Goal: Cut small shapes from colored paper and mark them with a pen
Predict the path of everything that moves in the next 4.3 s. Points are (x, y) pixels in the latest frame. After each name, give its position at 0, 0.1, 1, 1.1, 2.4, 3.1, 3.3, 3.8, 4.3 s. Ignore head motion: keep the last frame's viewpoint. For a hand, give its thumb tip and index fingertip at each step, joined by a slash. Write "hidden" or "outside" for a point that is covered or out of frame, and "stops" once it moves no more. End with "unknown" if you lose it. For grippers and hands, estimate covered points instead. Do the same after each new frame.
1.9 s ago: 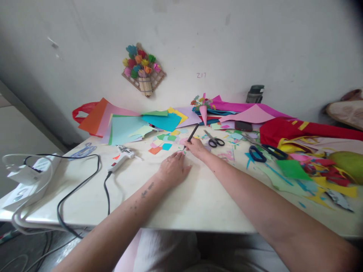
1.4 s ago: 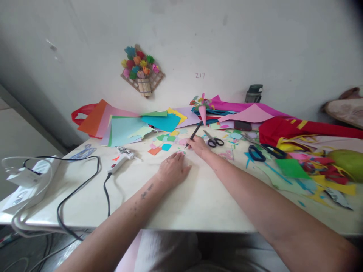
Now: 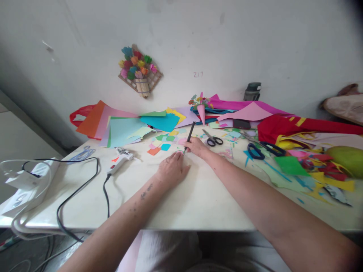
left hand: (188, 165)/(185, 156) (188, 166)/(185, 156) (188, 166)/(185, 156) (188, 165)/(185, 156) (172, 162)/(176, 150) stops

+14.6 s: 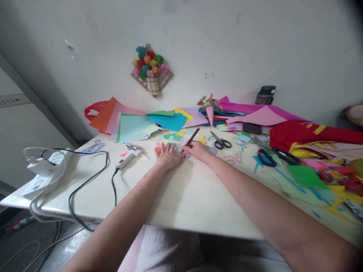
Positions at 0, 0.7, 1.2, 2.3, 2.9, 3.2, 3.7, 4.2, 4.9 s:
black pen: (192, 138) (193, 137) (194, 138) (195, 136) (194, 137) (194, 136) (195, 136) (195, 136) (211, 128)
right hand: (181, 147)/(183, 150) (182, 146)/(185, 150) (183, 144)/(184, 146) (184, 143)/(185, 145) (183, 144)/(185, 147) (184, 144)/(185, 147) (185, 143)/(186, 145) (185, 143)/(187, 145) (201, 129)/(199, 130)

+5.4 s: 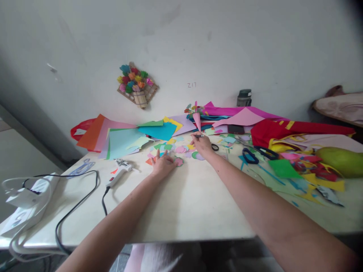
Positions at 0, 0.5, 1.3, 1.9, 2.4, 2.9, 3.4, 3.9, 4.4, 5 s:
black pen: (199, 136) (199, 139) (203, 138) (202, 138) (201, 138) (203, 139) (204, 140) (201, 145) (198, 146) (202, 138)
round pink paper cutout: (178, 162) (185, 149) (190, 148) (190, 148) (188, 146) (181, 153) (186, 160) stops
left hand: (177, 163)/(174, 164) (190, 147)/(184, 154) (191, 144)/(189, 149) (191, 144)/(190, 151) (186, 144)/(187, 151) (181, 151)/(178, 154) (185, 157)/(183, 161) (179, 155)/(177, 153) (180, 153)/(179, 151) (181, 152)/(181, 152)
right hand: (192, 136)/(190, 137) (188, 145)/(187, 139) (192, 144)/(194, 142) stops

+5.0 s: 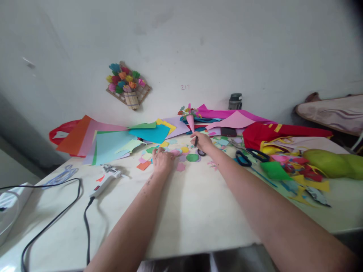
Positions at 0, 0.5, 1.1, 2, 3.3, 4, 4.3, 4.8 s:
black pen: (196, 141) (189, 144) (185, 151) (184, 153) (184, 156) (184, 156) (184, 154) (187, 148)
right hand: (194, 142)/(190, 138) (184, 143)/(182, 142) (183, 151)/(178, 147) (182, 150)/(178, 149) (182, 152)/(176, 152) (179, 152)/(178, 152) (182, 150)/(179, 150) (181, 142)/(178, 142)

